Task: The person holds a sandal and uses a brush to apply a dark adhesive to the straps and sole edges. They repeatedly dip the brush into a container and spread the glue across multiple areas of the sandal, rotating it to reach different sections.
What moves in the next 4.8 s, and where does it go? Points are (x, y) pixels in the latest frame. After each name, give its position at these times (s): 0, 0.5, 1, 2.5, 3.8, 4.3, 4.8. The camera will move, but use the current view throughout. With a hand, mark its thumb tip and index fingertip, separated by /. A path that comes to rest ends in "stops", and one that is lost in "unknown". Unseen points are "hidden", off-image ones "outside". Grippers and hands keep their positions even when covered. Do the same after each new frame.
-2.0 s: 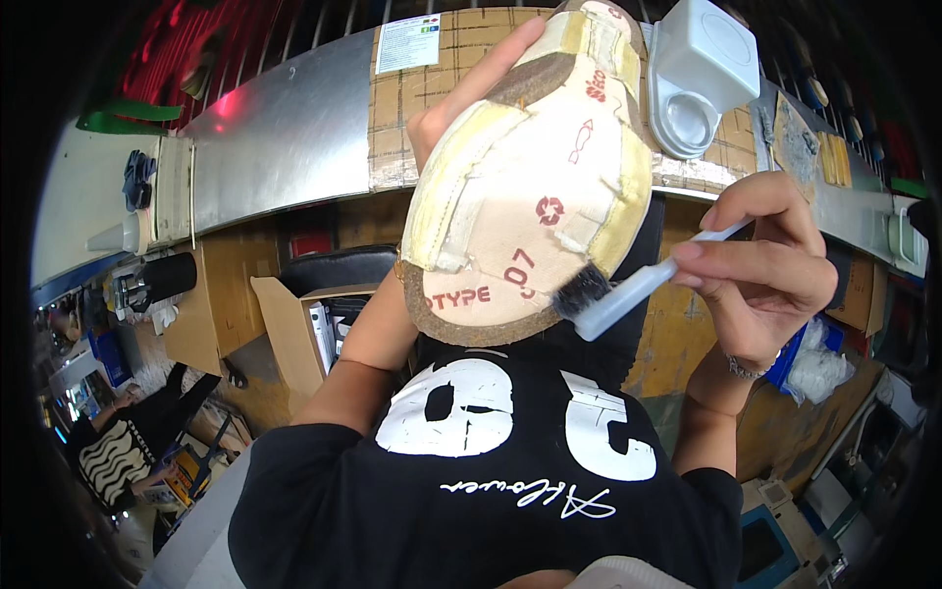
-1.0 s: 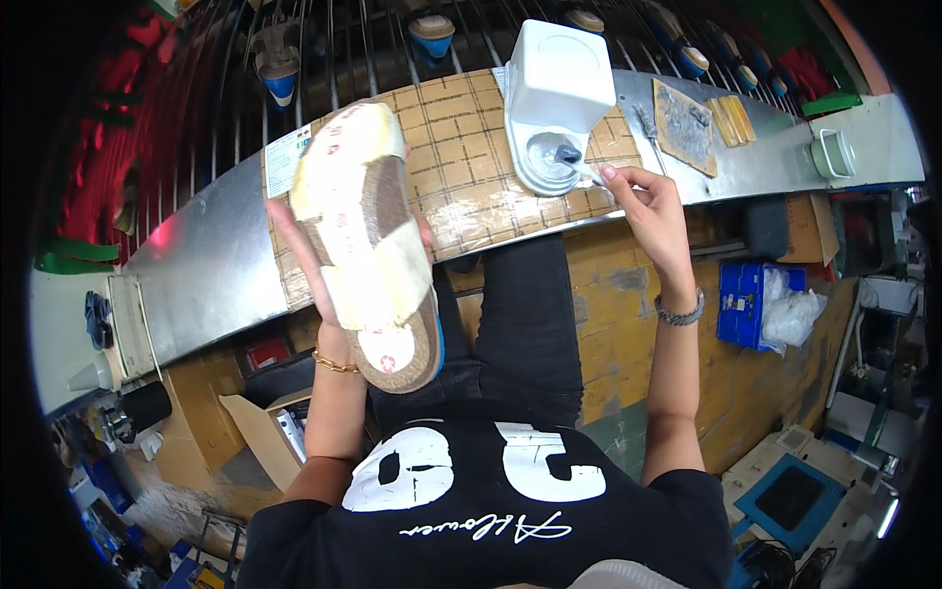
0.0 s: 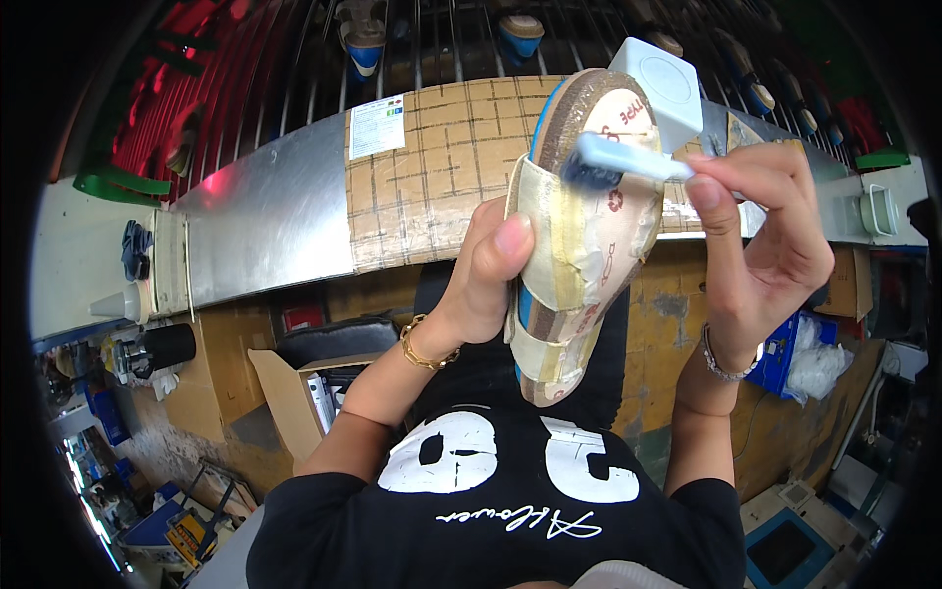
pale blue glue brush with black bristles: (626, 161) (644, 215) (638, 253) (591, 220) (591, 329) (587, 239) (572, 319)
cream-strapped cork sandal on blue last: (581, 236) (587, 251) (587, 258) (546, 248) (530, 253) (501, 225) (458, 193)
left hand: (511, 217)/(589, 207) (524, 251)/(596, 227) (533, 238)/(603, 225) (426, 145)/(554, 136) (387, 167)/(528, 130) (346, 166)/(468, 114) (297, 190)/(378, 94)
right hand: (686, 176)/(697, 158) (700, 212)/(709, 189) (693, 243)/(705, 215) (646, 227)/(651, 206) (647, 315)/(649, 275) (637, 265)/(637, 238) (617, 312)/(622, 293)

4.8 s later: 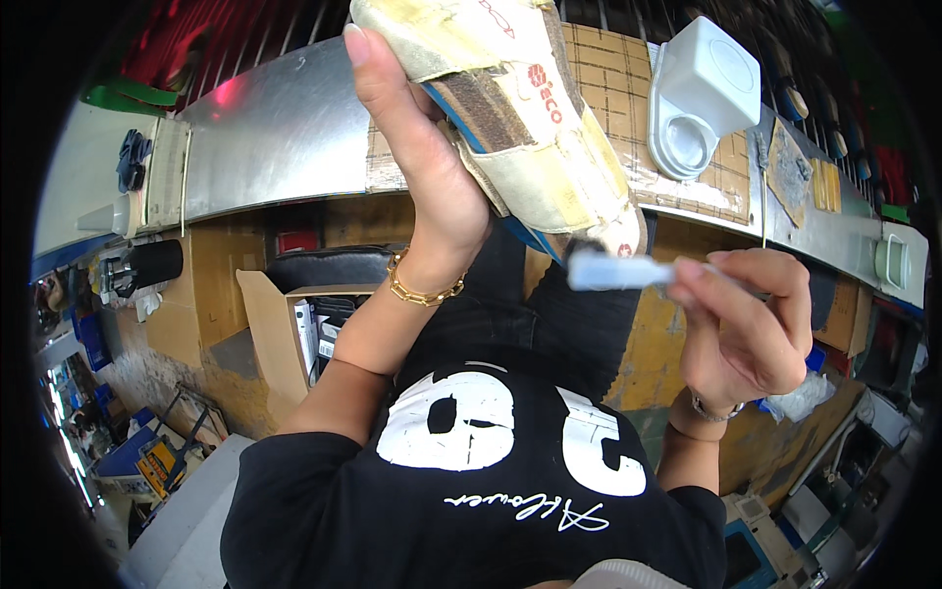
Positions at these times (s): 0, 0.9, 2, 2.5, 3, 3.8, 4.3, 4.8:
pale blue glue brush with black bristles: (618, 272) (612, 333) (577, 379) (589, 132) (670, 154) (680, 129) (717, 165) (696, 154)
cream-strapped cork sandal on blue last: (515, 110) (589, 183) (565, 171) (397, 100) (233, 16) (228, 32) stops
cream-strapped cork sandal marked 39: outside outside outside outside outside outside outside (408, 106)
left hand: (332, 66)/outside (512, 10)/(605, 47) (511, 12)/(601, 58) (319, 61)/(397, 46) (204, 27)/(231, 19) outside (242, 0)/outside (330, 120)/(382, 15)
right hand: (663, 276)/(682, 254) (656, 306)/(662, 287) (645, 333)/(640, 314) (632, 136)/(633, 116) (683, 158)/(681, 152) (689, 157)/(675, 150) (737, 195)/(743, 178) (720, 180)/(723, 167)

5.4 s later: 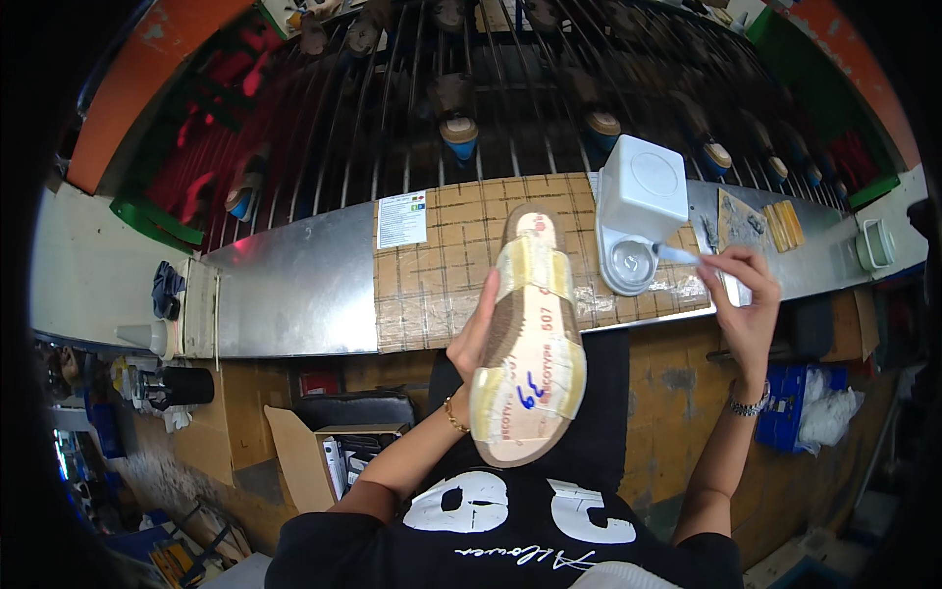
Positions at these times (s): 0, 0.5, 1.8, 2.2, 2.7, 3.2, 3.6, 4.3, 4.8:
pale blue glue brush with black bristles: (677, 255) (625, 299) (624, 318) (614, 315) (589, 419) (575, 381) (569, 398) (571, 379) (563, 400)
cream-strapped cork sandal marked 39: (528, 336) (582, 339) (565, 337) (560, 341) (542, 344) (524, 325) (526, 337) (529, 343) (529, 331)
left hand: (530, 324)/(490, 269) (564, 335)/(526, 283) (520, 319)/(486, 241) (526, 319)/(503, 276) (514, 296)/(480, 255) (541, 285)/(452, 226) (540, 287)/(458, 224) (521, 278)/(470, 214) (517, 284)/(467, 213)
right hand: (704, 270)/(706, 256) (668, 309)/(671, 288) (667, 321)/(670, 298) (666, 323)/(666, 306) (636, 411)/(637, 392) (616, 377)/(618, 355) (608, 391)/(609, 376) (618, 381)/(619, 357) (611, 414)/(605, 394)

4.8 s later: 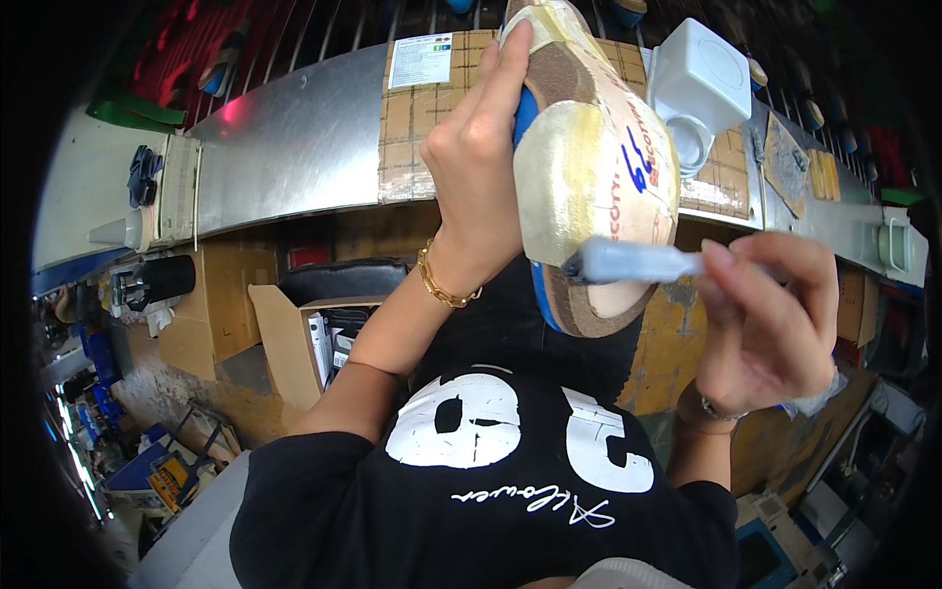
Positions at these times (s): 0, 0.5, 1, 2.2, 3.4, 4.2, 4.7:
pale blue glue brush with black bristles: (633, 262) (610, 320) (638, 339) (654, 217) (728, 143) (702, 147) (670, 236)
cream-strapped cork sandal marked 39: (592, 169) (568, 170) (554, 181) (602, 172) (572, 171) (649, 191) (640, 208)
left hand: (570, 122)/(523, 24) (562, 119)/(532, 34) (570, 132)/(544, 58) (615, 164)/(553, 61) (496, 96)/(572, 115) (603, 163)/(644, 173) (590, 100)/(666, 141)
right hand: (684, 293)/(697, 260) (667, 310)/(664, 296) (679, 301)/(692, 291) (703, 195)/(719, 164) (750, 165)/(755, 151) (755, 171)/(766, 150) (731, 222)/(738, 195)

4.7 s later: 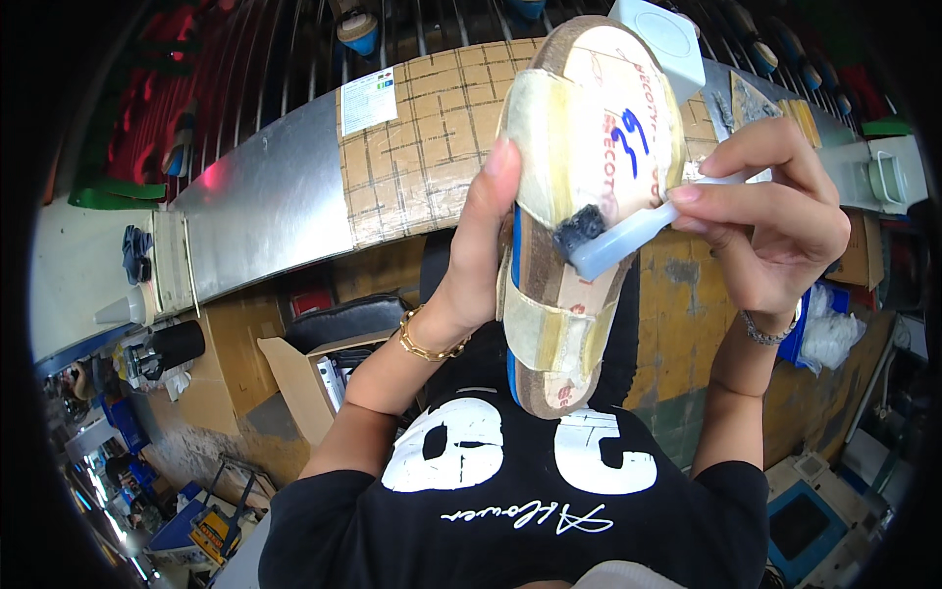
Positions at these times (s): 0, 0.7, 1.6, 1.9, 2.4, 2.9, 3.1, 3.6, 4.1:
pale blue glue brush with black bristles: (621, 239) (589, 128) (601, 256) (600, 329) (602, 252) (575, 347) (579, 360) (598, 337) (577, 337)
cream-strapped cork sandal marked 39: (581, 218) (557, 208) (540, 218) (529, 216) (416, 201) (430, 194) (462, 194) (537, 211) (546, 217)
left hand: (490, 126)/(607, 135) (429, 105)/(565, 93) (382, 92)/(561, 66) (377, 96)/(524, 60) (264, 175)/(332, 68) (286, 141)/(381, 58) (317, 112)/(434, 57) (416, 63)/(539, 64) (438, 60)/(550, 73)
right hand: (689, 207)/(686, 179) (665, 150)/(666, 122) (655, 232)/(647, 206) (657, 301)/(651, 267) (645, 257)/(652, 231) (634, 287)/(621, 268) (634, 302)/(624, 290) (617, 301)/(614, 277) (611, 316)/(606, 291)

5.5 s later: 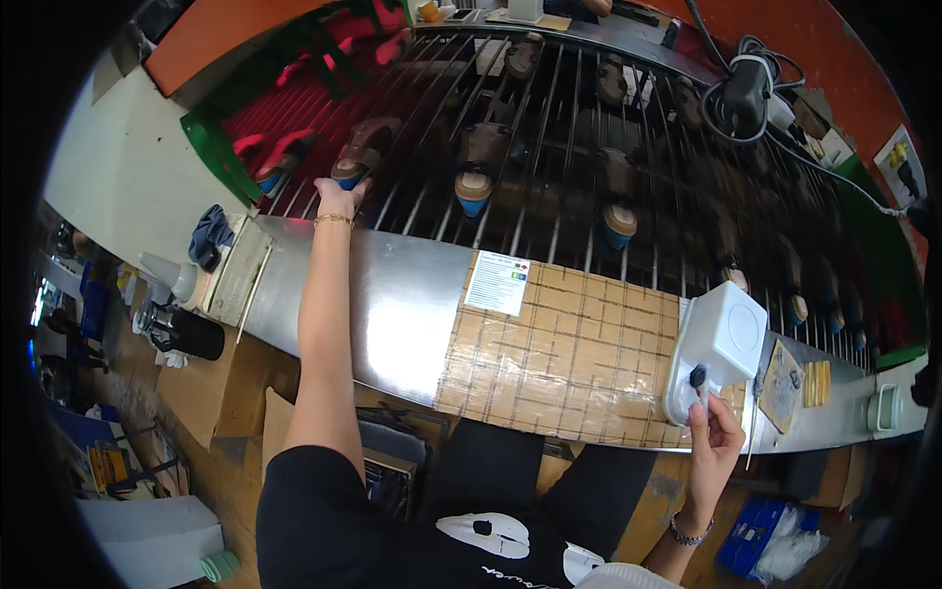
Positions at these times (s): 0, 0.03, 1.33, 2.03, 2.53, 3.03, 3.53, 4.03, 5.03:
pale blue glue brush with black bristles: (702, 392) (699, 393) (698, 406) (698, 452) (724, 452) (709, 476) (700, 476) (704, 460) (626, 552)
navy-strapped cork sandal on blue last: (478, 166) (478, 166) (447, 323) (597, 428) (614, 437) (620, 447) (607, 424) stops
left hand: (317, 165)/(344, 162) (327, 156)/(354, 157) (564, 391)/(529, 317) (607, 448)/(613, 403) (600, 458)/(641, 427) (605, 472)/(650, 455) (597, 457)/(620, 409) (597, 452)/(633, 418) (582, 409)/(593, 349)
right hand: (693, 408)/(697, 391) (691, 407)/(696, 391) (710, 420)/(704, 417) (724, 466)/(738, 456) (755, 464)/(772, 459) (743, 485)/(754, 475) (726, 484)/(738, 468) (733, 481)/(747, 472) (659, 549)/(674, 541)

